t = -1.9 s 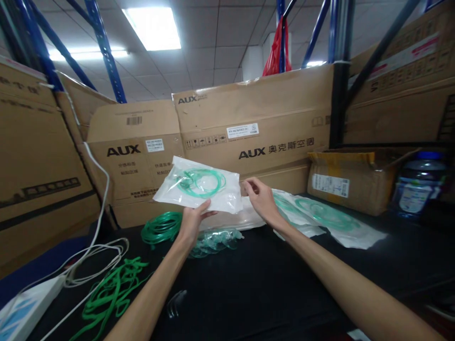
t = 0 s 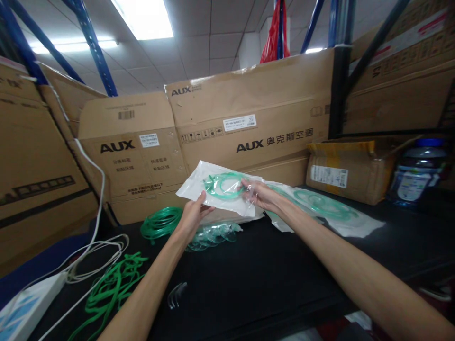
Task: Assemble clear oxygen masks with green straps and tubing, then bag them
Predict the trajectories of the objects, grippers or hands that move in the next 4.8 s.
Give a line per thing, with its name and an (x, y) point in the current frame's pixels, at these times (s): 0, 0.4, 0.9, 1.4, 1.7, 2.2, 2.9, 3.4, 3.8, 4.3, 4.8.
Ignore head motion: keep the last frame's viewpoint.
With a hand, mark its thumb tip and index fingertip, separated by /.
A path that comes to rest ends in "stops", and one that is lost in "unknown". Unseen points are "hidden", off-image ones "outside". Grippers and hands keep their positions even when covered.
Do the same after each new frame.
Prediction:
white and clear pouch: (219, 192) (207, 188) (211, 184) (226, 203) stops
coiled green tubing: (227, 187) (241, 183) (273, 154) (271, 156) (270, 154) (268, 156) (254, 179) (270, 259) (263, 280) (263, 286) (261, 289)
clear oxygen mask: (213, 183) (227, 186) (260, 147) (254, 151) (255, 149) (250, 151) (224, 177) (232, 268) (237, 278) (234, 275) (231, 271)
green elastic strap: hidden hidden hidden hidden hidden (251, 156) (225, 175) (233, 272) (237, 271) (234, 269) (230, 275)
left hand: (208, 192)/(211, 194) (197, 194)/(198, 196) (198, 194)/(202, 193) (210, 193)/(212, 209) (214, 199)/(217, 197) (238, 213)/(234, 208) (206, 193)/(219, 204) (235, 280)/(238, 267) (226, 273)/(240, 263) (227, 260)/(233, 259) (230, 250)/(230, 248)
right hand: (239, 181)/(242, 185) (252, 172)/(255, 175) (289, 152)/(292, 157) (288, 152)/(290, 156) (288, 148)/(291, 154) (284, 146)/(287, 153) (275, 155)/(281, 166) (283, 225)/(290, 239) (269, 256)/(266, 250) (265, 251)/(259, 251) (250, 255)/(248, 259)

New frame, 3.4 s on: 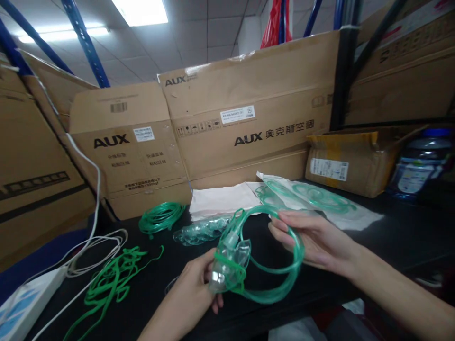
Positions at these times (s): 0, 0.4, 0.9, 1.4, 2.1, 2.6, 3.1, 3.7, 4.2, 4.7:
coiled green tubing: (267, 254) (260, 273) (259, 279) (257, 282) (260, 289) (255, 280) (258, 283) (262, 304) (267, 307) (264, 305)
clear oxygen mask: (229, 262) (235, 270) (230, 268) (228, 263) (226, 269) (206, 265) hidden hidden hidden hidden
green elastic strap: (230, 266) (234, 265) (232, 263) (227, 269) (227, 248) (212, 247) hidden hidden hidden hidden
left hand: (232, 273)/(235, 260) (223, 266)/(237, 257) (224, 254)/(231, 253) (227, 244)/(228, 242) (237, 267)/(239, 269) (216, 254)/(217, 252) (225, 252)/(233, 252) (243, 252)/(252, 253) (251, 259)/(255, 247) (257, 264)/(256, 255)
right hand: (280, 220)/(288, 234) (266, 249)/(264, 243) (262, 245)/(257, 245) (247, 249)/(245, 253) (247, 263)/(249, 271) (245, 261)/(243, 258) (263, 252)/(258, 252) (256, 263)/(249, 263) (270, 264)/(269, 263) (267, 267)/(260, 257)

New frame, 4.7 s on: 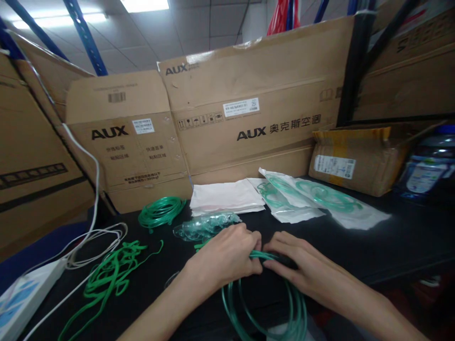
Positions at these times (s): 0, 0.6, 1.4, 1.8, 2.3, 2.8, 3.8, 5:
coiled green tubing: (264, 303) (279, 291) (261, 245) (163, 186) (159, 206) stops
clear oxygen mask: hidden hidden (207, 258) (207, 258) (207, 258) (214, 253) (227, 249) (243, 261)
green elastic strap: hidden hidden (224, 253) (224, 253) (224, 253) (217, 246) (227, 244) (218, 256)
left hand: (257, 262)/(256, 253) (266, 241)/(264, 258) (246, 216)/(251, 206) (147, 180)/(150, 184) (156, 204)/(151, 202) (217, 249)/(219, 256) (229, 263)/(223, 247) (204, 250)/(199, 261)
right hand: (267, 264)/(261, 254) (268, 245)/(256, 237) unknown

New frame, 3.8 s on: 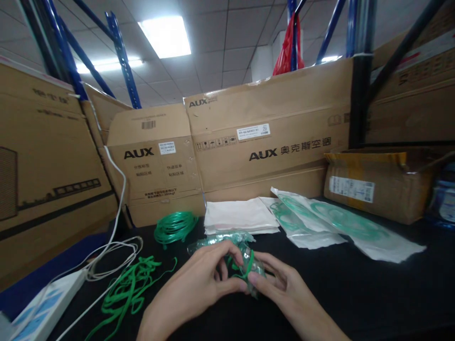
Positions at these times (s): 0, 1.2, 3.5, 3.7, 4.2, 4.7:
clear oxygen mask: (249, 268) (264, 284) (264, 284) (263, 285) (258, 292) (245, 299)
green elastic strap: (245, 265) (236, 277) (139, 252) (138, 272) stops
left hand: (248, 285)/(241, 268) (223, 269)/(218, 281) (133, 250)/(131, 257) (133, 256)/(125, 267) (236, 284)/(236, 255) (236, 277)/(237, 283)
right hand: (249, 274)/(244, 261) (255, 298)/(259, 260) (253, 291)/(248, 262) (253, 292)/(247, 262) (247, 313)/(247, 272) (246, 300)/(239, 274)

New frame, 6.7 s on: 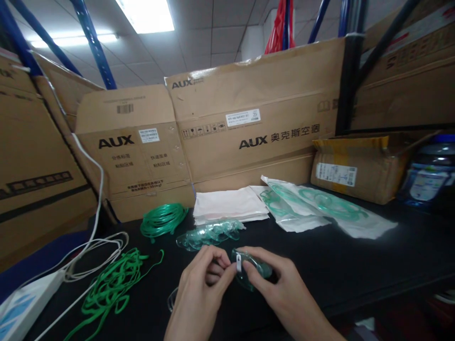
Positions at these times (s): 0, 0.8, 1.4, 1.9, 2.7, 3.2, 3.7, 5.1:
clear oxygen mask: (249, 269) (252, 272) (255, 270) (263, 268) (274, 266) (254, 276) (258, 283) (247, 207)
metal nose clip: (239, 262) (241, 262) (244, 261) (253, 261) (261, 257) (241, 274) (244, 283) (183, 296)
left hand: (237, 263)/(232, 268) (243, 268)/(246, 276) (245, 263)/(250, 275) (252, 261)/(256, 275) (270, 271)/(275, 249) (244, 288)/(250, 263) (246, 295)/(252, 272) (213, 228)/(219, 223)
right hand: (243, 262)/(234, 256) (243, 261)/(234, 251) (246, 263)/(237, 254) (252, 257)/(242, 247) (269, 239)/(261, 256) (254, 291)/(246, 264) (252, 276)/(242, 274) (242, 216)/(237, 205)

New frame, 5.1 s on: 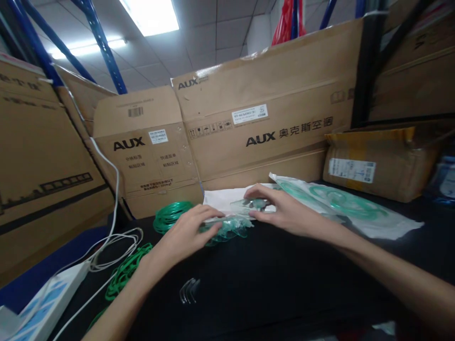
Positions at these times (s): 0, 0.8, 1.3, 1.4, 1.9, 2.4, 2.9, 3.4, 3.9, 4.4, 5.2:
clear oxygen mask: (255, 206) (250, 220) (248, 227) stops
stack of clear oxygen masks: (224, 228) (230, 229) (232, 231) (232, 230) (230, 230) (232, 229) (233, 229) (233, 228) (233, 227) (233, 228) (227, 231)
white and clear pouch: (353, 207) (353, 207) (353, 207) (353, 207) (353, 207) (353, 207) (353, 207) (353, 207) (353, 207) (356, 201) (284, 179)
left hand: (221, 226)/(227, 221) (234, 227)/(237, 220) (233, 229)/(235, 222) (233, 229)/(235, 222) (228, 219)/(232, 219) (233, 228)/(236, 220) (233, 227)/(236, 219) (229, 229)/(233, 219) (229, 229)/(235, 219) (226, 220)/(232, 217) (243, 220)/(249, 216)
right hand: (249, 214)/(244, 203) (250, 224)/(242, 212) (248, 232)/(235, 218) (247, 233)/(236, 217) (247, 228)/(240, 214) (249, 228)/(244, 218) (247, 226)/(244, 219) (249, 223)/(245, 218) (246, 217)/(244, 217) (307, 191)/(310, 191) (277, 150)/(280, 154)

